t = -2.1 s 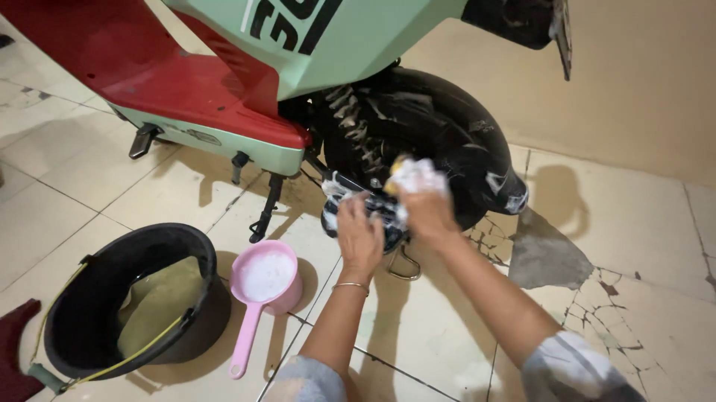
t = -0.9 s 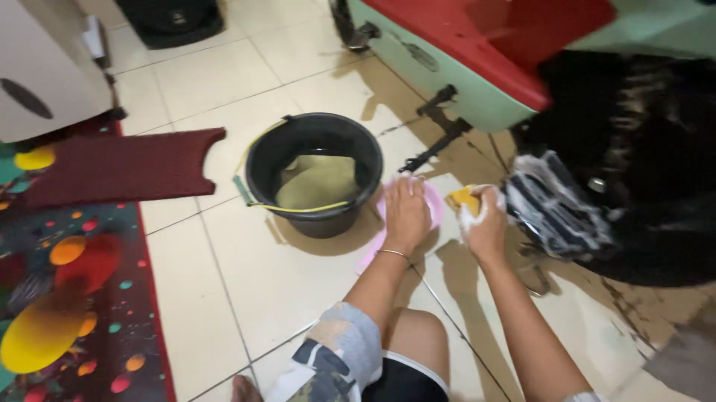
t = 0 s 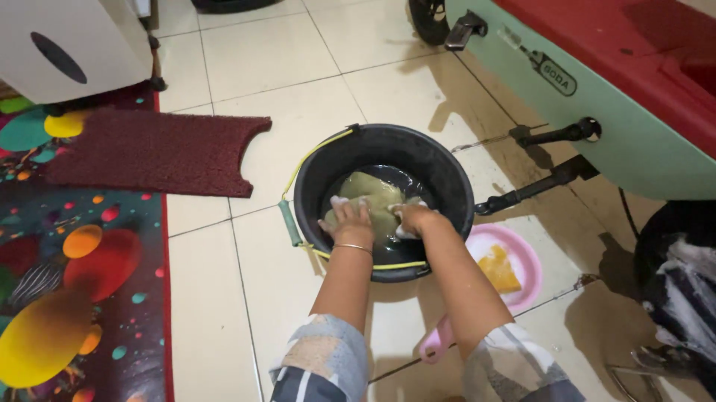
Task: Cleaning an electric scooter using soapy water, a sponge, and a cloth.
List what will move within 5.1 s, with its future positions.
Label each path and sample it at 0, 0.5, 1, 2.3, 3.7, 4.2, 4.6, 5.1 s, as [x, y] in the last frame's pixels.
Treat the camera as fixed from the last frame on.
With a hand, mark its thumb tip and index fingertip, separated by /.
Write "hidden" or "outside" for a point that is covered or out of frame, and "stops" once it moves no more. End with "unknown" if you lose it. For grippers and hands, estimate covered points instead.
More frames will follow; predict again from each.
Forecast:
yellow-green cloth: [371, 203] [372, 237] [369, 256] [391, 266] hidden [411, 247] hidden hidden
black bucket with yellow handle: [383, 202] [377, 234] [384, 290] stops
left hand: [364, 219]/[364, 197] [367, 276]/[361, 241] [363, 285]/[355, 266] [360, 249]/[357, 242] [391, 288]/[383, 291] [395, 218]/[393, 229] [367, 248]/[358, 240] [383, 253]/[380, 250]
right hand: [398, 235]/[388, 208] [405, 257]/[398, 247] [394, 278]/[387, 268] [393, 243]/[408, 239] [393, 281]/[392, 270] [418, 224]/[433, 230] [384, 282]/[374, 268] [388, 285]/[384, 265]

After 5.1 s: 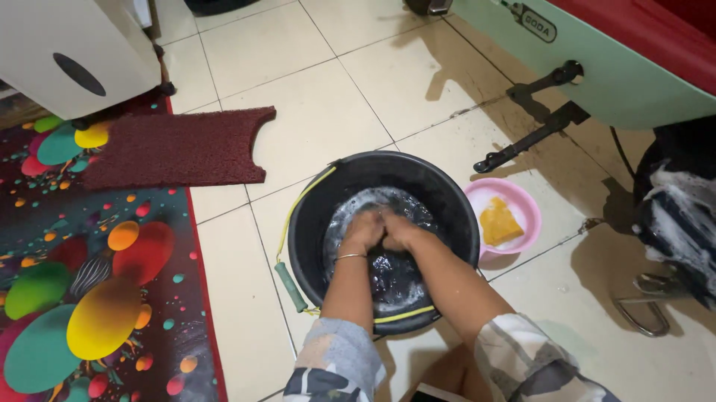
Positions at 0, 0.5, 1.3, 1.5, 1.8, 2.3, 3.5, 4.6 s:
yellow-green cloth: hidden hidden [386, 262] [380, 245] [372, 195] hidden [673, 244] [661, 225]
left hand: [383, 218]/[381, 217] [375, 225]/[374, 225] [381, 211]/[358, 203] [371, 203]/[345, 214] [362, 182]/[382, 193] [381, 171]/[384, 189] [649, 256]/[613, 236] [610, 244]/[597, 231]
right hand: [391, 248]/[386, 231] [395, 256]/[387, 231] [380, 238]/[378, 227] [376, 216]/[378, 208] [373, 190]/[371, 181] [395, 183]/[387, 181] [707, 234]/[702, 228] [693, 245]/[686, 205]

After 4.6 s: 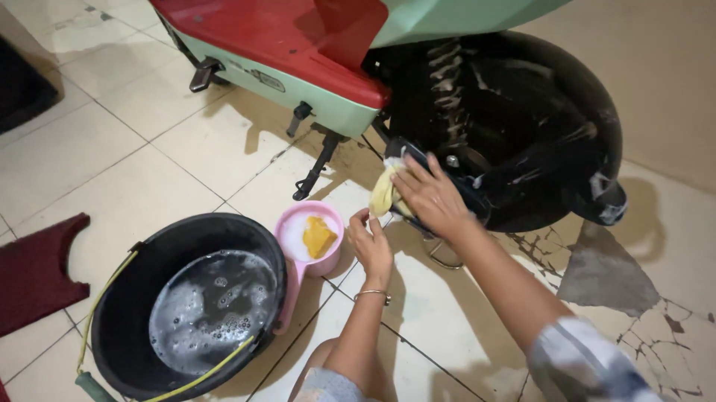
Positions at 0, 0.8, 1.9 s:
yellow-green cloth: [390, 191] [423, 206] hidden
left hand: [373, 216]/[366, 211] [378, 223]/[370, 200] [347, 222]/[346, 214]
right hand: [412, 196]/[396, 172] [436, 224]/[442, 215] [371, 196]/[375, 193]

